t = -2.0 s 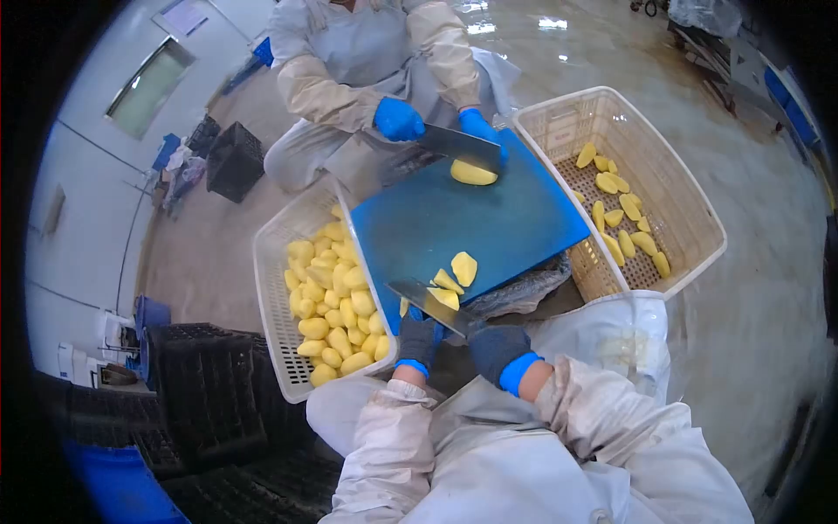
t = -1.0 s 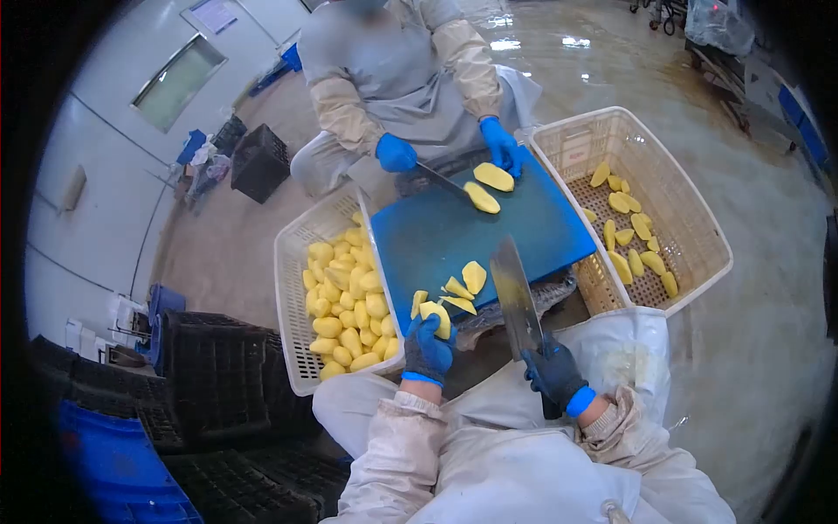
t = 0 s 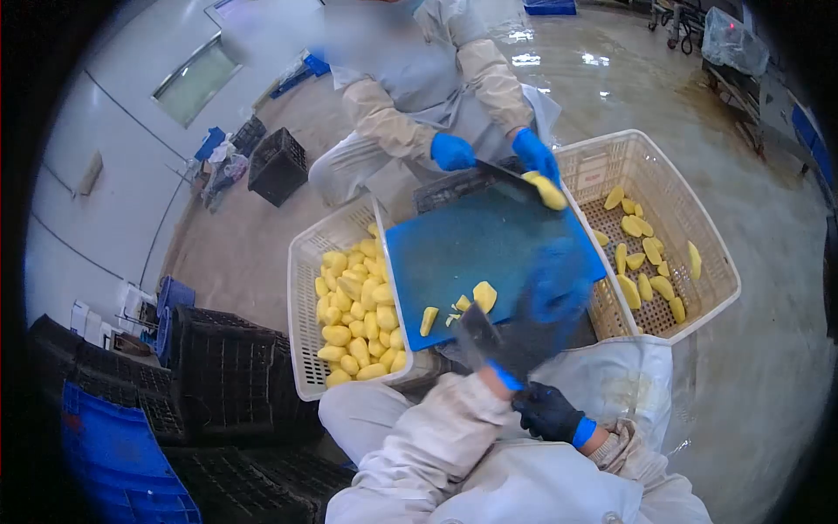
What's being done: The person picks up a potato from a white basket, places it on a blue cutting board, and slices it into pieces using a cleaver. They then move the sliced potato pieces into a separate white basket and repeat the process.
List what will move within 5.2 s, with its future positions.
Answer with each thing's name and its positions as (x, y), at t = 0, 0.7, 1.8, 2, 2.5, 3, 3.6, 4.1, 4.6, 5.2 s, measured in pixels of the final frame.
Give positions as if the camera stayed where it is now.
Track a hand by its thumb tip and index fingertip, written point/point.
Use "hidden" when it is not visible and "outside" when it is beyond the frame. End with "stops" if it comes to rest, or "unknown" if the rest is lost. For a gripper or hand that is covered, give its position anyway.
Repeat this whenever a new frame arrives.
steel cleaver: (482, 341) (552, 355) (570, 325) (581, 318) (577, 322) (562, 322) (570, 290) (501, 319) (491, 317) (492, 309)
potato trimmings: (473, 303) (473, 303) (507, 303) (513, 298) (513, 313) (516, 316) hidden hidden hidden hidden
left hand: (571, 295)/(554, 257) (466, 338)/(436, 302) (504, 323)/(509, 280) (517, 324)/(520, 293) (508, 343)/(518, 322) (510, 341)/(514, 319) (416, 329)/(415, 319) (379, 309)/(363, 288) (390, 293)/(382, 289) (437, 282)/(415, 273)
right hand: (514, 406)/(512, 399) (547, 398)/(550, 397) (565, 375)/(568, 370) (575, 372)/(577, 367) (573, 376)/(574, 370) (560, 374)/(564, 372) (572, 344)/(576, 339) (528, 368)/(532, 365) (517, 357)/(517, 352) (510, 363)/(512, 357)

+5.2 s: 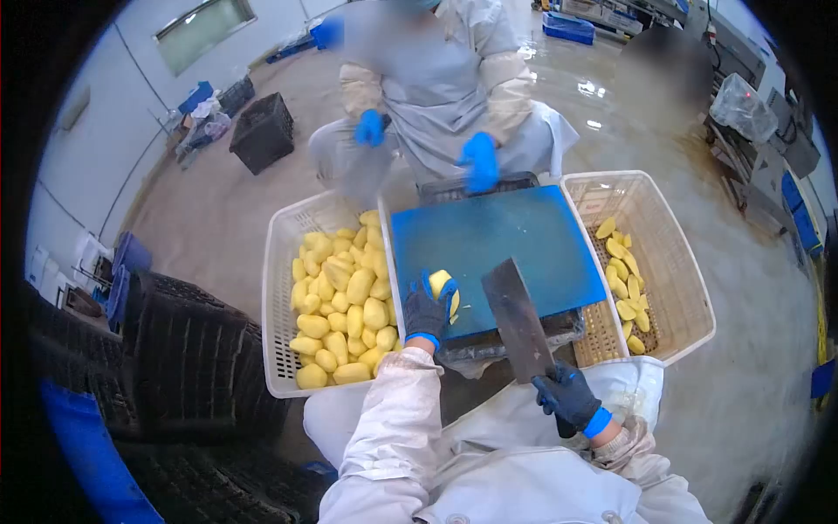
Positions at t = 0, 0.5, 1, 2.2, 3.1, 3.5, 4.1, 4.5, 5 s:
steel cleaver: (519, 324) (456, 303) (441, 292) (518, 337) (516, 336) (515, 336) (526, 341) (527, 344) (550, 344)
peeled potato: (444, 291) (430, 293) (428, 293) (417, 297) (420, 288) (425, 304) (433, 328) (435, 329) (559, 286)
peeled potato half: hidden hidden hidden (454, 291) (454, 291) (460, 294) (450, 289) (435, 284) (546, 234)
left hand: (452, 287)/(426, 274) (422, 288)/(409, 279) (421, 286)/(411, 280) (418, 306)/(404, 284) (430, 294)/(417, 270) (452, 302)/(445, 283) (442, 305)/(434, 282) (430, 299)/(417, 279) (542, 254)/(536, 244)
right hand: (533, 380)/(532, 373) (472, 351)/(483, 346) (461, 335)/(471, 332) (524, 385)/(525, 380) (522, 382)/(522, 376) (522, 381)/(521, 375) (526, 384)/(523, 388) (526, 382)/(520, 385) (530, 373)/(524, 376)

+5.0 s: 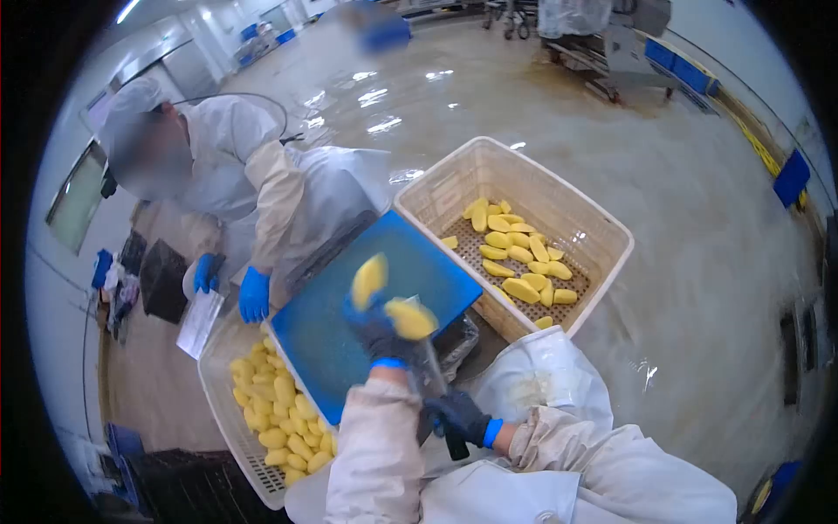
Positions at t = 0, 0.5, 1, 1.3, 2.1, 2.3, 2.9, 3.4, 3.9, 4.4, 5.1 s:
steel cleaver: (432, 373) (401, 377) (398, 375) (396, 375) (352, 380) (344, 382) (328, 373) (346, 398) (401, 375) (380, 371) (393, 383)
peeled potato: hidden hidden hidden (289, 398) (338, 370) (337, 370) (315, 378) (312, 392) (310, 388) (359, 357) (367, 365)
peeled potato half: hidden hidden hidden hidden hidden hidden hidden (327, 348) (327, 348) (321, 343) (338, 367)
left hand: (375, 301)/(368, 294) (282, 403)/(275, 400) (320, 399)/(293, 393) (296, 394)/(278, 395) (330, 377)/(319, 366) (331, 376)/(318, 367) (311, 409)/(304, 401) (320, 405)/(311, 394) (312, 396)/(306, 386) (359, 367)/(340, 340) (349, 370)/(360, 364)
right hand: (425, 409)/(425, 413) (426, 408)/(428, 407) (420, 411)/(423, 408) (421, 410)/(422, 409) (386, 424)/(393, 413) (378, 422)/(388, 414) (363, 409)/(372, 396) (385, 429)/(394, 417) (428, 422)/(435, 419) (402, 398)/(410, 397) (417, 413)/(421, 411)

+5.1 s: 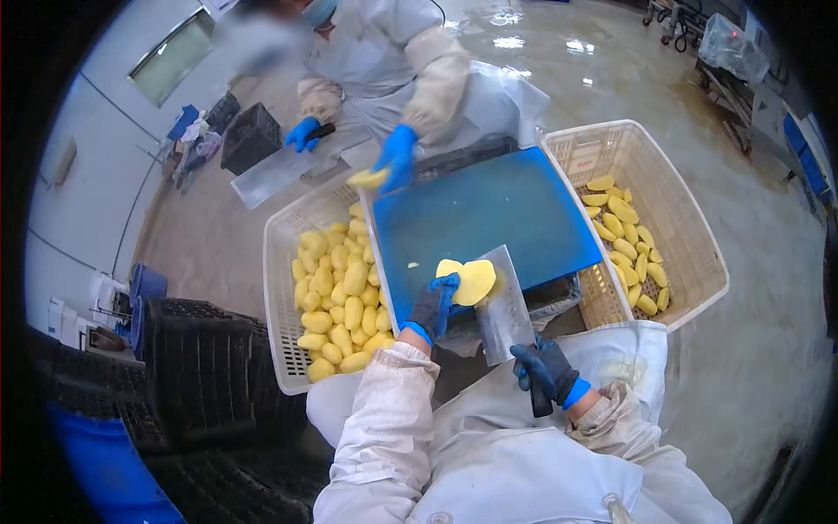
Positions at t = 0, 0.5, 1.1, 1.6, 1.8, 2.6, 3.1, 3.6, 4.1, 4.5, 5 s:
steel cleaver: (501, 309) (548, 287) (516, 294) (495, 297) (482, 297) (449, 281) (514, 277) (532, 288) (530, 288) stops
peeled potato: (474, 282) (541, 221) (435, 285) (435, 278) (440, 277) (442, 275) (443, 274) (465, 253) (656, 251) hidden hidden
peeled potato half: (449, 271) (508, 220) (402, 279) (396, 284) (396, 284) (396, 284) (396, 284) (396, 284) (396, 284) (504, 216) hidden
left hand: (456, 279)/(466, 278) (518, 219)/(527, 222) (419, 291)/(414, 286) (427, 287)/(423, 268) (435, 281)/(419, 260) (433, 274)/(421, 262) (423, 284)/(418, 268) (478, 267)/(451, 238) (482, 246)/(455, 215) (513, 223)/(493, 211) (356, 353)/(355, 342)
right hand: (513, 349)/(514, 349) (544, 324)/(544, 327) (520, 340)/(521, 335) (506, 351)/(506, 344) (496, 345)/(497, 341) (470, 329)/(481, 324) (518, 337)/(520, 331) (529, 333)/(531, 331) stops

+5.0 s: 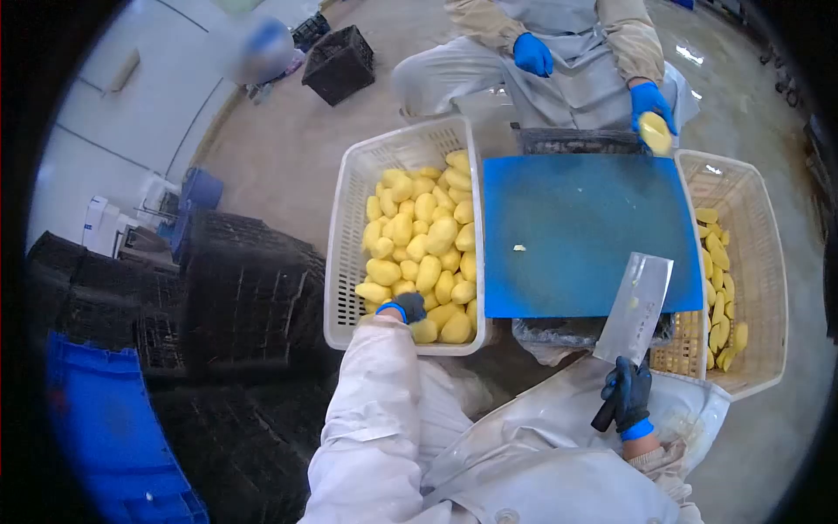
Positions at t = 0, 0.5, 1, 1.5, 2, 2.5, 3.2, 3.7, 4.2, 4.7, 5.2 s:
steel cleaver: (634, 312) (636, 307) (614, 305) (563, 286) (555, 261) (561, 300) (629, 323) (618, 331) (608, 317) (605, 313) (600, 324)
long peeled potato: hidden (427, 300) (541, 270) (540, 271) (526, 263) (534, 295) (531, 272) (622, 254) hidden hidden hidden
long peeled potato half: hidden hidden hidden hidden hidden (596, 274) (596, 274) (631, 260) hidden hidden hidden
left hand: (420, 318)/(421, 305) (438, 304)/(423, 300) (543, 258)/(520, 238) (532, 258)/(518, 240) (498, 268)/(490, 251) (516, 296)/(513, 281) (530, 276)/(525, 252) (634, 274)/(614, 233) (510, 211)/(503, 195) (478, 288)/(476, 287) (528, 262)/(516, 240)
right hand: (619, 359)/(619, 360) (621, 354)/(619, 355) (608, 367)/(607, 363) (574, 354)/(585, 351) (571, 334)/(584, 328) (573, 369)/(581, 363) (617, 367)/(617, 365) (603, 361)/(600, 363) (603, 363)/(604, 363) (598, 362)/(599, 362) (595, 377)/(598, 372)

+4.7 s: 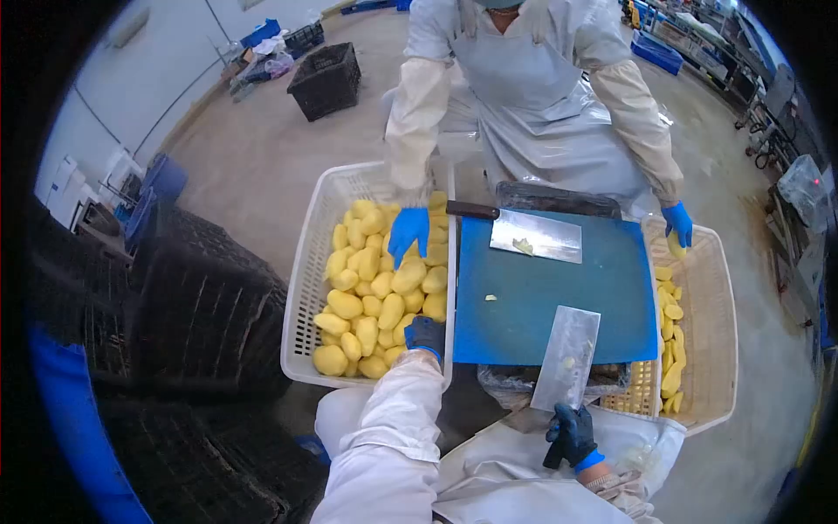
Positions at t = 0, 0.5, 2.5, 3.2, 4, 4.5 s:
steel cleaver: (567, 363) (564, 374) (558, 377) (535, 364) (525, 334) (559, 393)
peeled potato: hidden hidden (409, 274) (495, 323) (510, 337) (494, 337)
left hand: (441, 332)/(439, 330) (503, 314)/(491, 292) (411, 280)/(401, 269) (491, 319)/(485, 304) (469, 340)/(462, 325) (478, 346)/(481, 334)
right hand: (559, 407)/(560, 407) (558, 420)/(560, 416) (549, 429)/(552, 422) (538, 424)/(544, 414) (537, 393)/(546, 385) (558, 452)/(563, 448)

